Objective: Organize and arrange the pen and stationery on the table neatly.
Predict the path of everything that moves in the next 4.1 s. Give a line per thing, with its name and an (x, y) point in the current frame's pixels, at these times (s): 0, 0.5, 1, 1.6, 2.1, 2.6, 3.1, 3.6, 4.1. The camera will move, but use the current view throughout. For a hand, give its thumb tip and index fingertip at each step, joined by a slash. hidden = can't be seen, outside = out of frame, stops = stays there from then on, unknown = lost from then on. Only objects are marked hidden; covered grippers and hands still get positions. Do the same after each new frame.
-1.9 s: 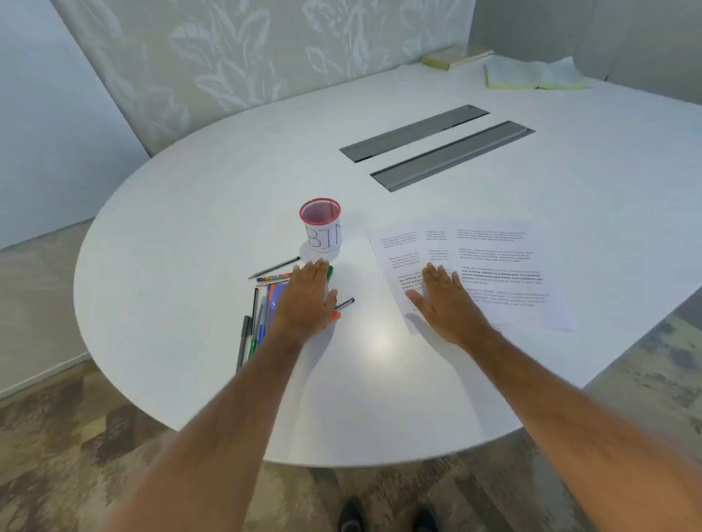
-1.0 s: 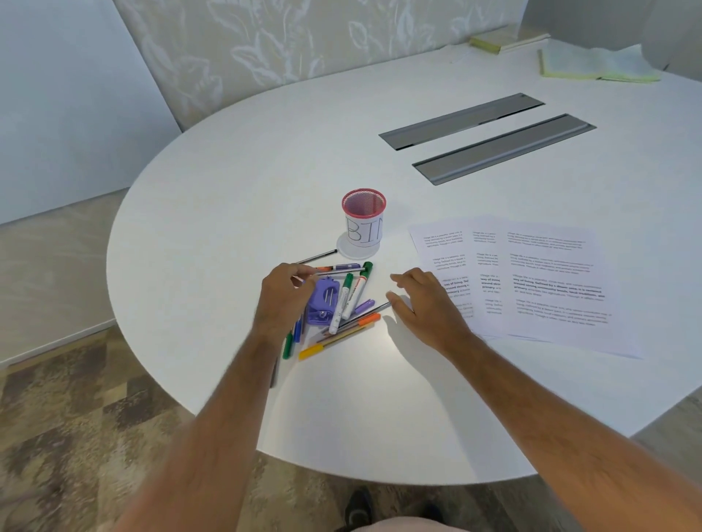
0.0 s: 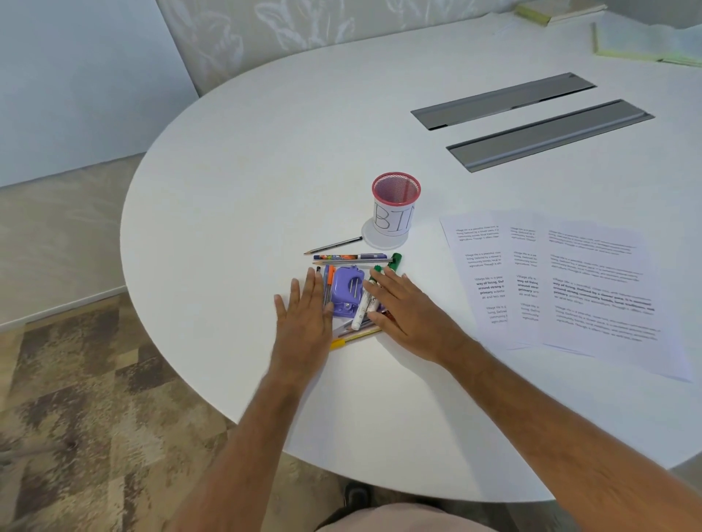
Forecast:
bunch of black, green, blue and orange pens: (322, 287) (292, 274) (269, 245) (263, 260) stops
yellow pen: (353, 337) (331, 357) (302, 322) (303, 323) (302, 319) (295, 283) (279, 284) stops
bunch of green-capped markers with purple and orange pens: (366, 306) (368, 312) (383, 316) (382, 314) (382, 314) (382, 314) (389, 314) (383, 338) (316, 371)
left hand: (325, 305)/(315, 277) (286, 294)/(285, 268) (265, 264)/(261, 241) (286, 324)/(296, 315) (293, 319)/(290, 321) (288, 295)/(284, 296) (387, 347)/(367, 318) (380, 370)/(368, 348) (310, 399)/(302, 375)
right hand: (370, 312)/(367, 279) (375, 312)/(370, 289) (387, 318)/(382, 295) (413, 311)/(382, 288) (405, 305)/(383, 282) (410, 298)/(392, 278) (409, 333)/(392, 288) (396, 341)/(386, 329) (338, 381)/(330, 367)

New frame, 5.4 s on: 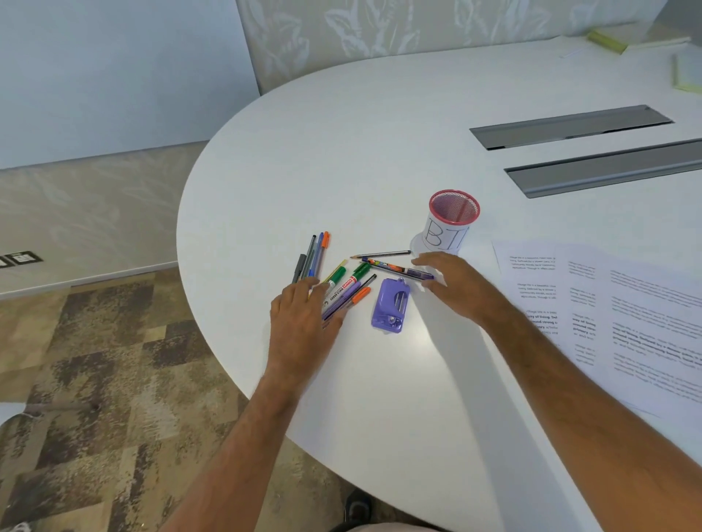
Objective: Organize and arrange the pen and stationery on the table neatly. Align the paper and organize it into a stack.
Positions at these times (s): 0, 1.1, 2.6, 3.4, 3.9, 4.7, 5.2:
stack of printed paper sheets: (609, 324) (609, 324) (609, 324) (609, 324) (609, 324) (609, 324) (587, 328)
bunch of green-capped markers with purple and orange pens: (343, 294) (335, 292) (342, 279) (304, 258) (279, 276) stops
bunch of pencils and thin pens: (392, 265) (358, 257) (302, 245) stops
left hand: (339, 309)/(322, 289) (347, 303)/(305, 260) (342, 288)/(323, 263) (310, 266)/(292, 247) (348, 257)/(331, 225) (525, 311)/(499, 270) (563, 332)/(519, 290)
right hand: (426, 282)/(416, 265) (392, 249)/(370, 239) (361, 259)/(350, 240) (411, 276)/(411, 262) (436, 304)/(448, 278) (567, 335)/(578, 305) (671, 354)/outside

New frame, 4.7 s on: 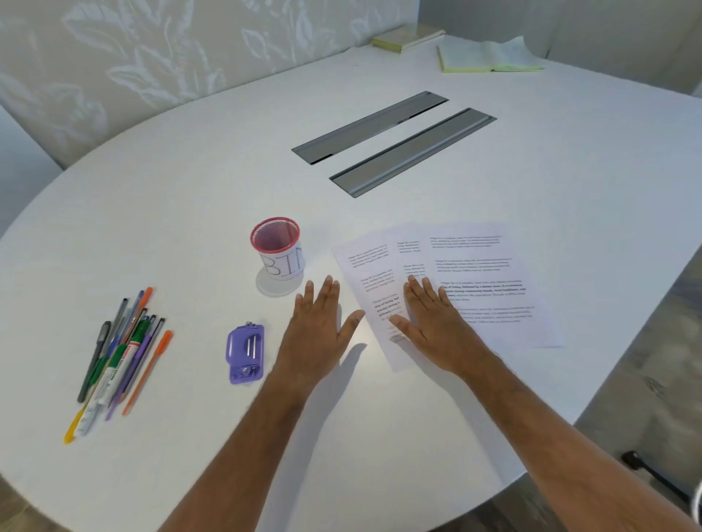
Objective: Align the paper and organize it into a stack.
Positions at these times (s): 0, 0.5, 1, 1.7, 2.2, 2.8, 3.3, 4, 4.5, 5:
stack of printed paper sheets: (450, 291) (434, 292) (434, 299) (424, 301) (418, 301) (415, 302) (410, 307) (397, 270) (391, 258) (392, 255)
left hand: (358, 310)/(333, 278) (395, 313)/(361, 287) (388, 323)/(360, 287) (375, 283)/(369, 288) (362, 277)/(371, 285) (378, 281)/(384, 288) (392, 291)/(393, 280) (357, 269)/(362, 249) (352, 248)/(347, 229) (354, 248)/(348, 226)
right hand: (396, 316)/(408, 281) (482, 293)/(505, 269) (505, 278)/(527, 269) (468, 282)/(490, 265) (457, 278)/(471, 265) (439, 295)/(462, 263) (436, 300)/(457, 269) (437, 256)/(436, 238) (431, 239)/(438, 222) (434, 236)/(442, 218)

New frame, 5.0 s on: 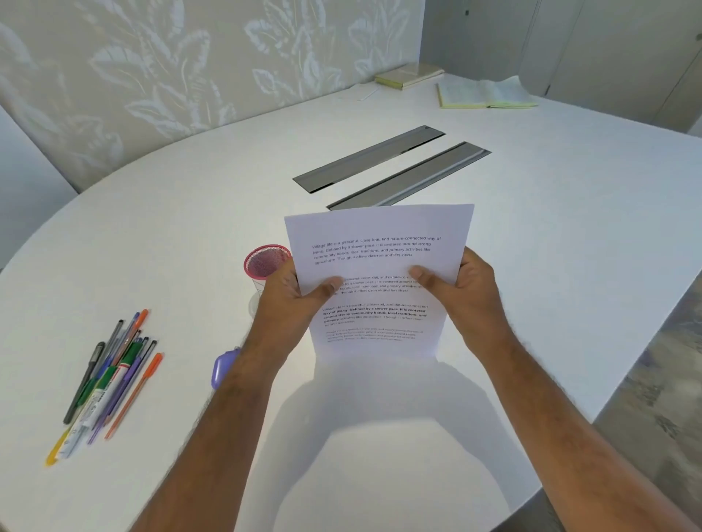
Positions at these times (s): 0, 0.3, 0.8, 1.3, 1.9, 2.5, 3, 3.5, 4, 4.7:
stack of printed paper sheets: (378, 285) (378, 284) (380, 272) (373, 272) (373, 301) (376, 280) (388, 307) (391, 302) (390, 309) (388, 290)
left hand: (336, 279)/(331, 257) (337, 279)/(329, 258) (331, 269)/(293, 234) (337, 258)/(318, 252) (330, 276)/(324, 276) (304, 283)/(298, 265) (323, 313)/(317, 300) (326, 307)/(318, 294) (327, 308)/(312, 291) (360, 278)/(360, 279)
right hand: (413, 269)/(421, 251) (413, 267)/(422, 250) (418, 266)/(426, 246) (402, 263)/(406, 259) (428, 265)/(446, 261) (447, 276)/(448, 252) (440, 310)/(446, 299) (445, 304)/(452, 289) (442, 314)/(450, 301) (440, 263)/(443, 240)

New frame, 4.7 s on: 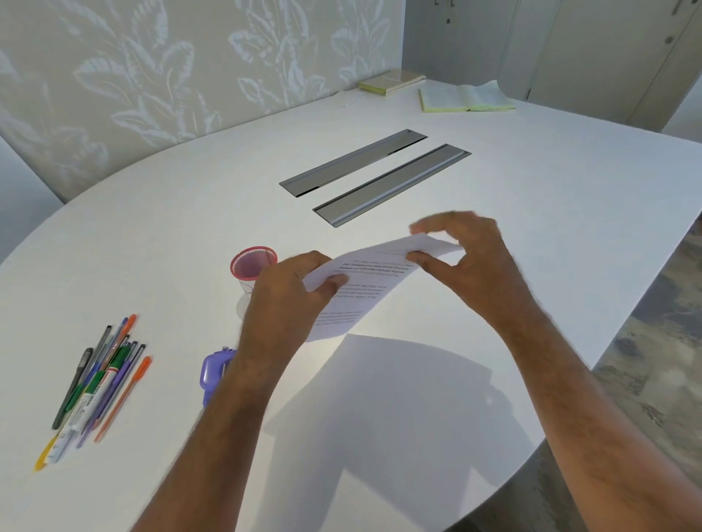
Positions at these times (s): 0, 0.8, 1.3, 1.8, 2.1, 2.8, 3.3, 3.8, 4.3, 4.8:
stack of printed paper sheets: (365, 282) (362, 247) (363, 271) (361, 276) (361, 275) (365, 279) (362, 278) (363, 267) (369, 280) (367, 288)
left hand: (338, 271)/(338, 273) (328, 274)/(322, 256) (324, 280)/(321, 268) (320, 285)/(317, 269) (324, 290)/(317, 267) (322, 258)/(312, 224) (301, 263)/(299, 255) (291, 267)/(282, 253) (306, 290)/(299, 276) (305, 296)/(299, 281)
right hand: (413, 254)/(415, 233) (400, 263)/(400, 248) (399, 278)/(401, 266) (396, 289)/(399, 272) (400, 291)/(402, 272) (415, 258)/(404, 258) (434, 263)/(454, 262) (427, 263)/(431, 251) (428, 280)/(433, 270) (423, 287)/(430, 275)

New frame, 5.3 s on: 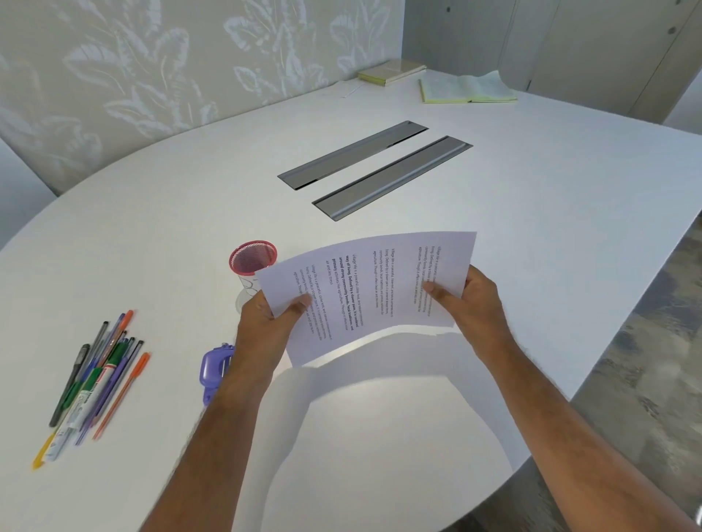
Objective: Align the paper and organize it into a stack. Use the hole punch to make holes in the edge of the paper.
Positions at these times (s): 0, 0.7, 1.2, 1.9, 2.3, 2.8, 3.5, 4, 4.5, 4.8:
purple hole punch: (216, 372) (216, 372) (216, 372) (216, 372) (216, 372) (216, 372) (225, 376) (283, 374) (297, 362) (299, 362)
stack of printed paper sheets: (369, 287) (365, 273) (360, 267) (370, 301) (341, 348) (349, 354) (348, 360) (372, 361) (379, 359) (373, 358)
left hand: (303, 294)/(297, 282) (302, 298)/(295, 274) (305, 307)/(294, 282) (298, 346)/(301, 338) (294, 340)/(300, 330) (236, 336)/(238, 332) (222, 358)/(226, 353) (280, 356)/(285, 348) (295, 345)/(299, 340) (295, 344)/(299, 339)
right hand: (427, 283)/(435, 268) (439, 271)/(448, 263) (400, 293)/(400, 279) (403, 290)/(403, 279) (373, 319)/(371, 310) (378, 327)/(374, 322) (375, 332)/(372, 327) (396, 334)/(395, 330) (405, 331)/(405, 329) (397, 330)/(397, 326)

